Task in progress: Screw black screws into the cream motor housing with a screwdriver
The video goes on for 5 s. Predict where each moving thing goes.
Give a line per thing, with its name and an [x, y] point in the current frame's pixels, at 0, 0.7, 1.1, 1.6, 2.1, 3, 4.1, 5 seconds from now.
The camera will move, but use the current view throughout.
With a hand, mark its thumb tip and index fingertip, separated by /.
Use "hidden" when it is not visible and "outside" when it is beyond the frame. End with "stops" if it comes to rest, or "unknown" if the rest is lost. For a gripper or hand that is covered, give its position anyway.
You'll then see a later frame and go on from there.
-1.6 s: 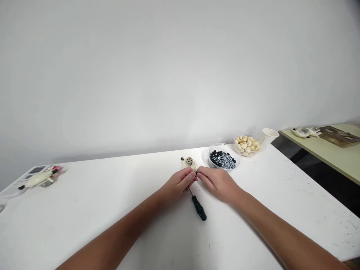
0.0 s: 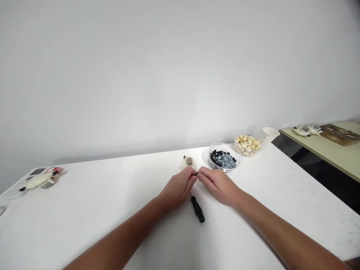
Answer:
green-handled screwdriver: [196, 205] [196, 205] [196, 205] [196, 205] [196, 205] [196, 205] [197, 201] [205, 175]
small black screw fitting: [196, 174] [198, 175] [198, 174] [198, 174] [197, 174] [197, 174] [187, 165] [181, 174]
left hand: [195, 176]/[193, 182] [196, 176]/[192, 180] [195, 174]/[191, 183] [197, 177]/[194, 180] [196, 176]/[193, 183] [197, 176]/[192, 181] [189, 168]/[187, 169] [180, 175]/[180, 181]
right hand: [199, 176]/[204, 184] [199, 174]/[207, 184] [199, 177]/[202, 183] [198, 173]/[204, 185] [199, 174]/[206, 184] [199, 174]/[204, 184] [200, 209]/[207, 203] [200, 178]/[200, 177]

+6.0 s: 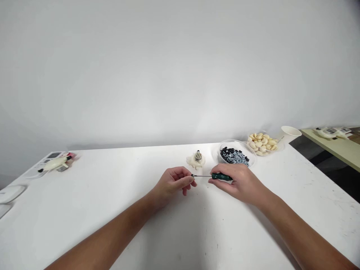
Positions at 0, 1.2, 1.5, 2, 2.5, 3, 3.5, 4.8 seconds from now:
right hand: [211, 182]/[212, 180] [214, 182]/[215, 181] [214, 176]/[214, 184] [214, 177]/[217, 179] [214, 176]/[221, 178] [212, 179]/[217, 179] [215, 176]/[222, 188] [202, 178]/[208, 185]

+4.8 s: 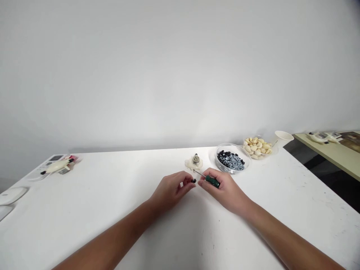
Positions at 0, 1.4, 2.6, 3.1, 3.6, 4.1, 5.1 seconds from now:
green-handled screwdriver: [210, 179] [210, 169] [211, 171] [210, 175] [210, 170] stops
cream motor housing: [195, 163] [195, 164] [192, 175] [192, 178] [198, 181] [199, 183] [190, 178]
small black screw fitting: [193, 181] [204, 168] [202, 172] [202, 174] hidden hidden [201, 175]
left hand: [192, 183]/[190, 184] [197, 182]/[190, 159] [194, 185]/[193, 171] [191, 184]/[190, 174] [197, 185]/[196, 170] [199, 203]/[200, 170] [198, 194]/[192, 172]
right hand: [200, 180]/[205, 187] [206, 170]/[204, 169] [205, 172]/[202, 172] [205, 177]/[202, 177] [203, 171]/[203, 175] [203, 172]/[205, 177] [202, 172]/[200, 176]

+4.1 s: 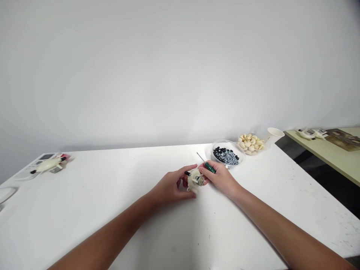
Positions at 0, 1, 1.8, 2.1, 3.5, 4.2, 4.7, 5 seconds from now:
green-handled screwdriver: [208, 166] [207, 166] [207, 172] [208, 171] [208, 168] [199, 181] stops
cream motor housing: [195, 178] [186, 174] [186, 174] [186, 174] [175, 167] [175, 171] stops
small black screw fitting: hidden [197, 171] [197, 172] [198, 174] [183, 178] [175, 185] stops
left hand: [195, 197]/[196, 166] [194, 189]/[188, 168] [197, 187]/[187, 168] [197, 188]/[188, 168] [175, 168]/[178, 169] [172, 168]/[180, 168] [173, 169]/[181, 171] [174, 169]/[181, 170]
right hand: [199, 168]/[200, 173] [198, 168]/[196, 172] [197, 175]/[195, 175] [199, 172]/[196, 176] [203, 172]/[205, 169] [200, 184]/[193, 181] stops

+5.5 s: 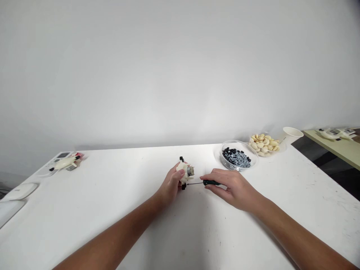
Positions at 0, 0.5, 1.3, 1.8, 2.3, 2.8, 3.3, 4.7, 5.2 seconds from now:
green-handled screwdriver: [208, 182] [208, 185] [207, 187] [207, 189] [206, 188] [206, 193] [209, 192] [206, 191] [205, 190]
right hand: [208, 187]/[201, 181] [206, 187]/[201, 189] [204, 193]/[204, 191] [201, 191]/[207, 196] [202, 192]/[206, 193] [199, 198]/[214, 202] [203, 196]/[209, 196] [200, 195]/[207, 196] [196, 190]/[204, 198]

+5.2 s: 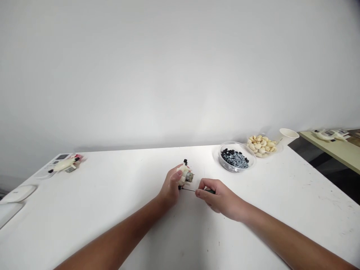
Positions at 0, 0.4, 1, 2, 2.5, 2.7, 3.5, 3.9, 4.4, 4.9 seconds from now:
green-handled screwdriver: [204, 191] [209, 179] [226, 177] [218, 179] [216, 178] [213, 182] [217, 175] [216, 175] [219, 175] [220, 175]
cream motor housing: [186, 175] [178, 165] [198, 175] [197, 167] [180, 169] [181, 166] [202, 165] [200, 165] [201, 161] [197, 159]
small black screw fitting: [180, 187] [183, 176] [209, 172] [207, 176] [186, 185] [185, 179] hidden hidden [197, 173] [194, 171]
left hand: [182, 170]/[189, 175] [176, 164]/[182, 165] [211, 189]/[193, 163] [203, 179]/[202, 180] [191, 172]/[193, 186] [190, 172]/[187, 183] [199, 174]/[204, 166] [198, 174]/[202, 170] [196, 174]/[193, 173] [194, 173]/[189, 173]
right hand: [195, 191]/[203, 198] [203, 176]/[211, 186] [211, 174]/[209, 173] [204, 179]/[205, 184] [212, 183]/[216, 184] [211, 187]/[216, 189] [214, 179]/[210, 177] [212, 178]/[206, 173] [214, 179]/[210, 173] [216, 178]/[213, 175]

